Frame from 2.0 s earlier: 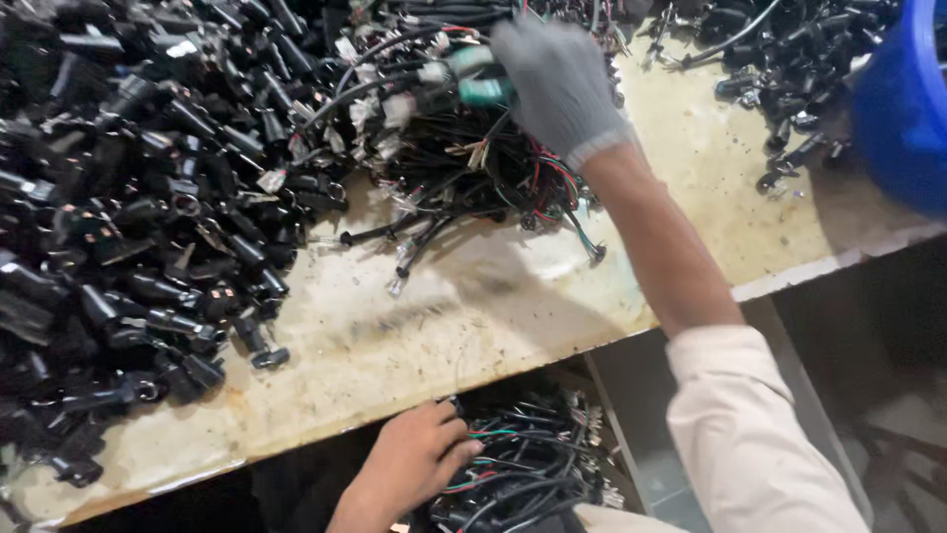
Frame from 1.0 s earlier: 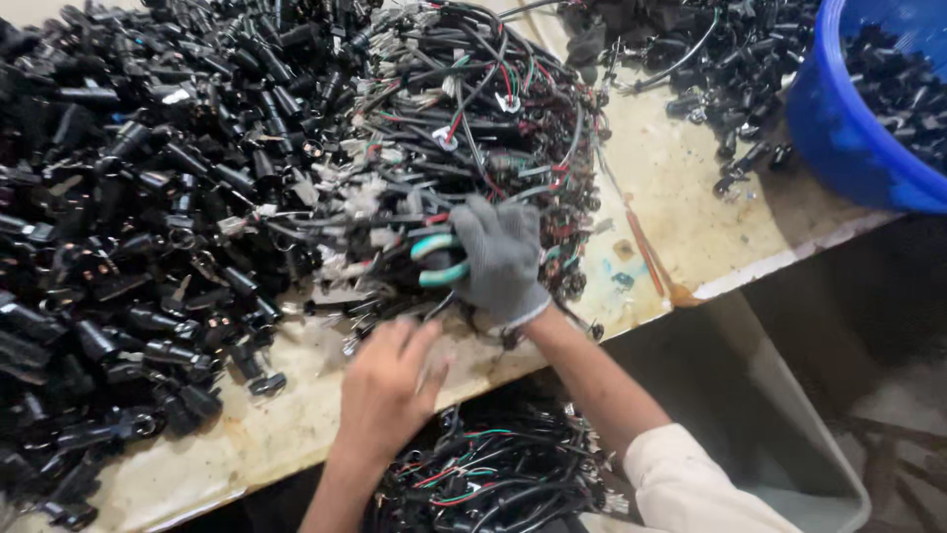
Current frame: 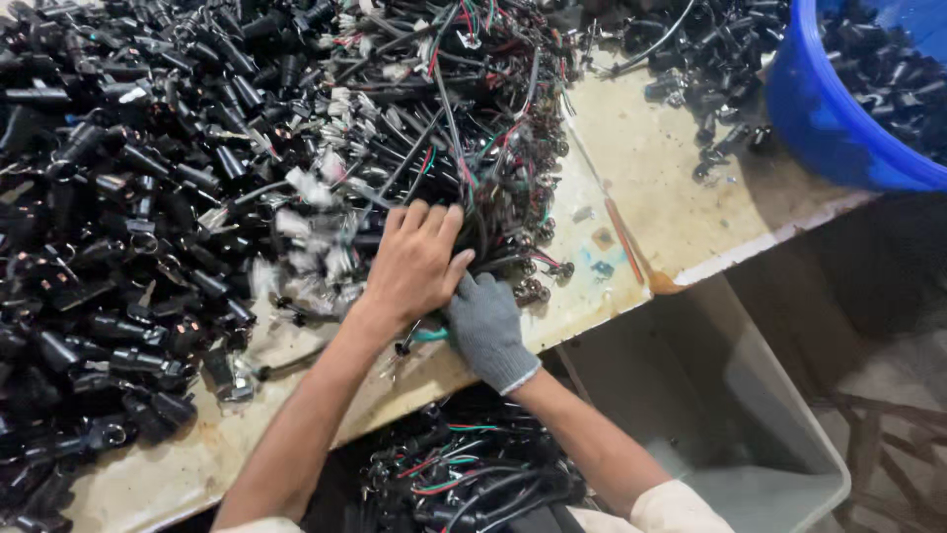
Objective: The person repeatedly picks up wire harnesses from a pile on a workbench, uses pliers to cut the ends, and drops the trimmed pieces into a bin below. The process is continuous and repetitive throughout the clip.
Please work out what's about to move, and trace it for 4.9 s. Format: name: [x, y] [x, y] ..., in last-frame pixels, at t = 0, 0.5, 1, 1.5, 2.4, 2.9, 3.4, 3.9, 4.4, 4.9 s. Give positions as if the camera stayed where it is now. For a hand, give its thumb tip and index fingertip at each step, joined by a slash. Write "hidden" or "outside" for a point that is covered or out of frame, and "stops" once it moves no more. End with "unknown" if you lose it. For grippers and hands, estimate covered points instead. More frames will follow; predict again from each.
teal-handled pliers: [434, 329] [412, 300] [423, 310] [477, 397] [526, 378] [557, 303] [553, 348] [433, 276] [417, 399] [433, 382]
bundle of black wire harnesses: [414, 237] [431, 212] [411, 199] [409, 250] [411, 275] [411, 275] [411, 275] [405, 230] [411, 249] [411, 249]
black wire harness with white connector: hidden hidden hidden [345, 350] [345, 350] [345, 350] [353, 377] [343, 374] [308, 423] [326, 363]
left hand: [491, 243]/[472, 183] [524, 200]/[499, 107] [508, 237]/[501, 165] [482, 314]/[501, 245] [434, 371]/[433, 361] [533, 457]/[510, 405] [366, 383]/[354, 357] [355, 375]/[350, 356] [331, 408]/[328, 393] [240, 363]/[200, 349]
right hand: [434, 296]/[433, 269] [417, 278]/[413, 247] [414, 296]/[408, 264] [478, 374]/[468, 357] [509, 349]/[496, 343] [554, 278]/[527, 292] [523, 378]/[514, 353] [442, 278]/[441, 247] [415, 379]/[405, 355] [414, 391]/[414, 374]

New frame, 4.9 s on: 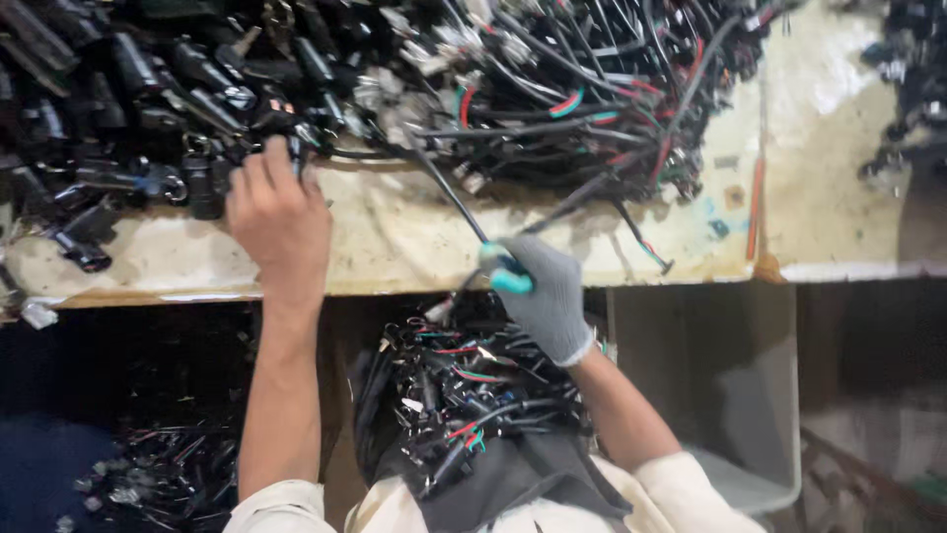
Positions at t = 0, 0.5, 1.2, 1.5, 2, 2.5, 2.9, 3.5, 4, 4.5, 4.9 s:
teal-handled pliers: [507, 269] [480, 205] [546, 283] [556, 253] [562, 341] [758, 302] [666, 268] [502, 208] [622, 294] [583, 285] [564, 270]
black wire harness with white connector: [456, 200] [381, 143] [453, 236] [478, 201] [433, 287] [442, 273] [421, 363] [542, 408] [533, 411] stops
black ignition lock barrel: [293, 160] [460, 318] [428, 291] [448, 318] [480, 330] [508, 327] [513, 358] hidden hidden [449, 423] [449, 423]
black wire harness with red lead: hidden hidden hidden hidden hidden hidden hidden hidden hidden [614, 209] [589, 218]
left hand: [310, 167]/[276, 131] [452, 323]/[464, 298] [436, 295]/[440, 278] [472, 322]/[471, 318] [488, 329]/[501, 326] [496, 323]/[516, 317] [503, 379]/[522, 318] [494, 450]/[477, 430] [487, 372]/[481, 351] [333, 123]/[315, 98] [351, 108]/[301, 93]
right hand: [484, 270]/[491, 254] [444, 226]/[445, 209] [561, 284]/[552, 251] [553, 260]/[555, 213] [505, 345]/[503, 322] [650, 298]/[635, 314] [603, 292]/[602, 275] [522, 221]/[526, 189] [634, 243]/[645, 222] [583, 278]/[597, 249] [577, 277]/[584, 261]

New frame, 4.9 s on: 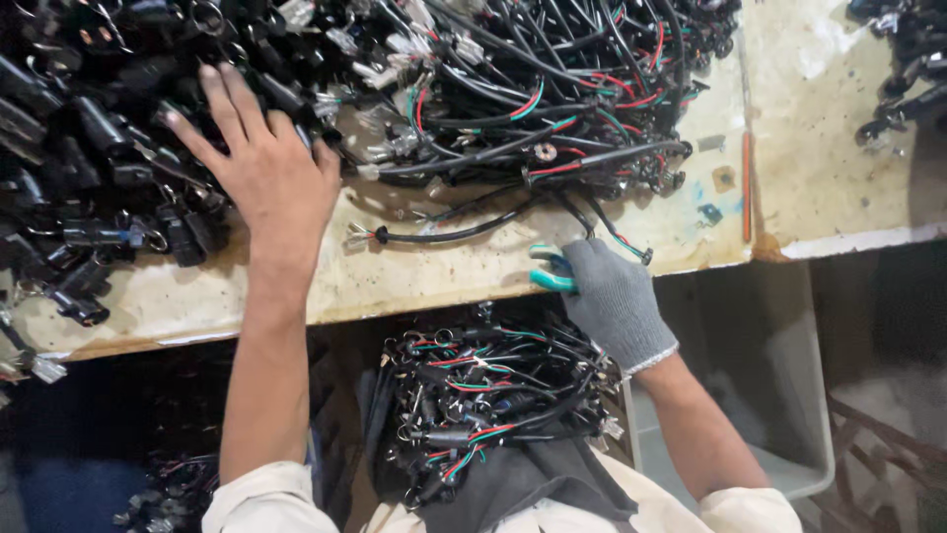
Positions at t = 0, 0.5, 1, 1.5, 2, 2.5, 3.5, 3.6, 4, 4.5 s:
teal-handled pliers: [555, 269] [657, 252] [524, 383] [546, 318] [600, 311] [560, 368] [500, 221] [502, 221] [505, 223] [610, 243]
black ignition lock barrel: hidden [298, 229] [480, 326] [477, 334] [481, 355] [476, 335] hidden hidden hidden hidden
black wire harness with red lead: [574, 215] [567, 223] [523, 247] [519, 245] [511, 258] [511, 255] hidden hidden hidden hidden
black ignition lock barrel with key: hidden hidden hidden hidden hidden hidden hidden hidden [373, 453] [407, 400]
left hand: [321, 135]/[269, 127] [350, 221]/[305, 200] [493, 342]/[495, 309] [490, 345]/[485, 312] [488, 365]/[498, 337] [488, 356]/[490, 320] unknown
right hand: [568, 275]/[573, 258] [591, 276]/[587, 273] [514, 354]/[508, 328] [507, 330]/[504, 319] [542, 326]/[538, 315] [513, 343]/[515, 335] [510, 213]/[501, 177] [508, 208]/[499, 176] [516, 224]/[507, 186] [571, 212]/[577, 201]

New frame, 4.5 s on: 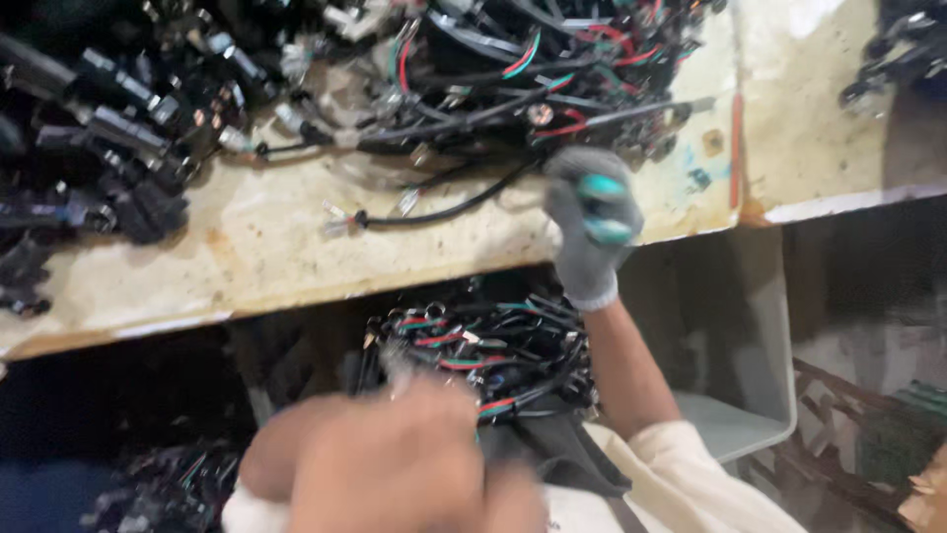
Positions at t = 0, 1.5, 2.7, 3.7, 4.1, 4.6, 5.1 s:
teal-handled pliers: [604, 209] [513, 214] [570, 221] [556, 341] [694, 284] [463, 138] [640, 138]
black ignition lock barrel with key: [402, 382] [489, 246] [454, 294] [488, 313] [476, 316] [573, 388] [527, 399]
black wire harness with green and red leads: hidden [483, 171] [508, 179] [494, 231] [461, 232] [593, 297] [558, 391]
black wire harness with grommet: hidden hidden hidden hidden hidden [503, 95] [514, 76]
left hand: outside/[481, 518] [490, 241]/[474, 180] [464, 304]/[475, 283] [504, 318]/[505, 295] [476, 328]/[482, 301] [541, 399]/[580, 313] [463, 436]/[467, 414]
right hand: [563, 177]/[570, 165] [513, 217]/[519, 191] [566, 222]/[581, 216] [512, 323]/[517, 306] [619, 306]/[615, 305] [464, 142]/[467, 108] [616, 135]/[629, 114]

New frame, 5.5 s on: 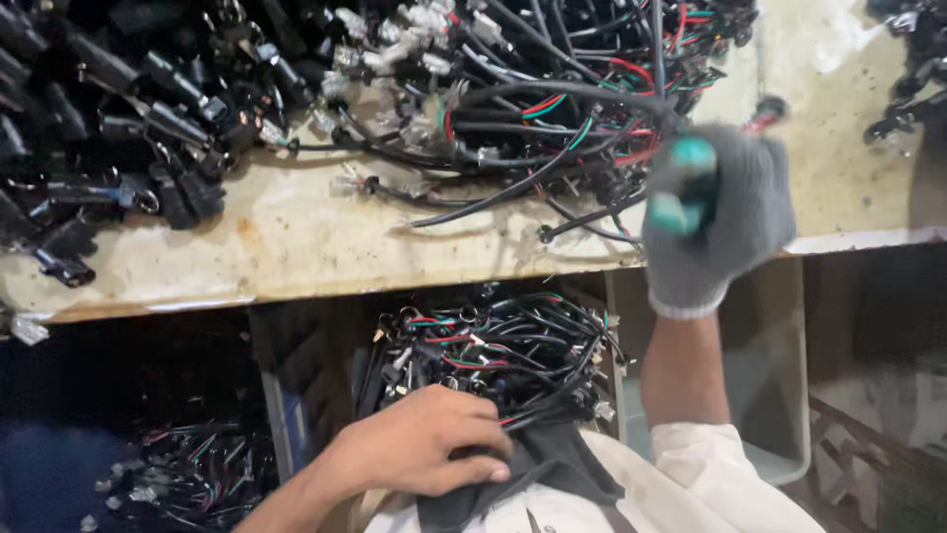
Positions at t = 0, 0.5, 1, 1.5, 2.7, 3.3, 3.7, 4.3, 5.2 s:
teal-handled pliers: [682, 185] [643, 207] [682, 268] [601, 277] [592, 292] [620, 283] [563, 283] [721, 264] [554, 285]
black ignition lock barrel with key: [499, 415] [459, 421] [459, 421] [459, 421] [459, 421] [459, 421] [459, 421] [459, 421] hidden
black ignition lock barrel: hidden [243, 130] [462, 317] [498, 327] [488, 309] [489, 319] [489, 309] [464, 302] [462, 438]
black wire harness with grommet: [577, 92] [529, 126] [523, 161] [518, 172] [507, 172] [501, 164] [473, 186] [472, 182] [569, 407]
curved black wire harness: hidden [551, 290] [551, 290] [551, 290] [551, 290] [551, 290] [551, 290] [551, 290] [496, 310]
left hand: [501, 477]/[504, 455] [264, 155]/[234, 115] [496, 332]/[482, 302] [523, 332]/[517, 329] [493, 331]/[501, 297] [504, 327]/[512, 300] [500, 325]/[498, 290] [461, 304]/[494, 275] [249, 198]/[241, 163]
right hand: [626, 155]/[642, 146] [592, 225]/[611, 206] [619, 266]/[624, 255] [589, 281]/[616, 248] [585, 299]/[595, 264] [557, 282]/[561, 262] [541, 290]/[542, 276] [661, 235]/[615, 248] [558, 290]/[551, 251]

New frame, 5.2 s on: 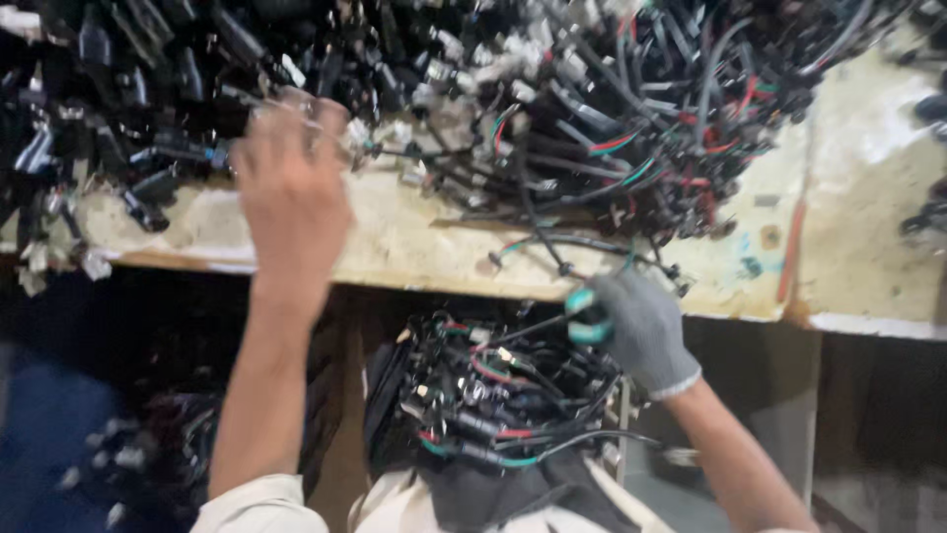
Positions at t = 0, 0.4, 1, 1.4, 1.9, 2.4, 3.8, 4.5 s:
teal-handled pliers: [587, 317] [562, 252] [577, 272] [602, 279] [564, 281] [571, 283] [599, 319] [803, 324]
black ignition lock barrel: [308, 130] [342, 160] [471, 238] [483, 284] [495, 303] [488, 301] [518, 323] [536, 344]
black wire harness with white connector: [530, 207] [486, 177] [486, 200] [489, 216] [468, 222] [479, 221] [477, 398] [456, 366]
curved black wire harness: [533, 329] [503, 296] [505, 320] [518, 313] [520, 279] [477, 222] stops
left hand: [329, 182]/[332, 150] [389, 176]/[362, 153] [480, 232]/[483, 234] [503, 284]/[493, 277] [496, 315]/[499, 274] [504, 315]/[502, 283] [531, 327]/[531, 305] [539, 350]/[549, 332]
right hand: [589, 322]/[591, 284] [561, 250]/[574, 222] [585, 277]/[592, 239] [609, 284]/[618, 254] [574, 294]/[584, 260] [571, 287]/[594, 275] [542, 326]/[547, 312] [738, 322]/[725, 318]

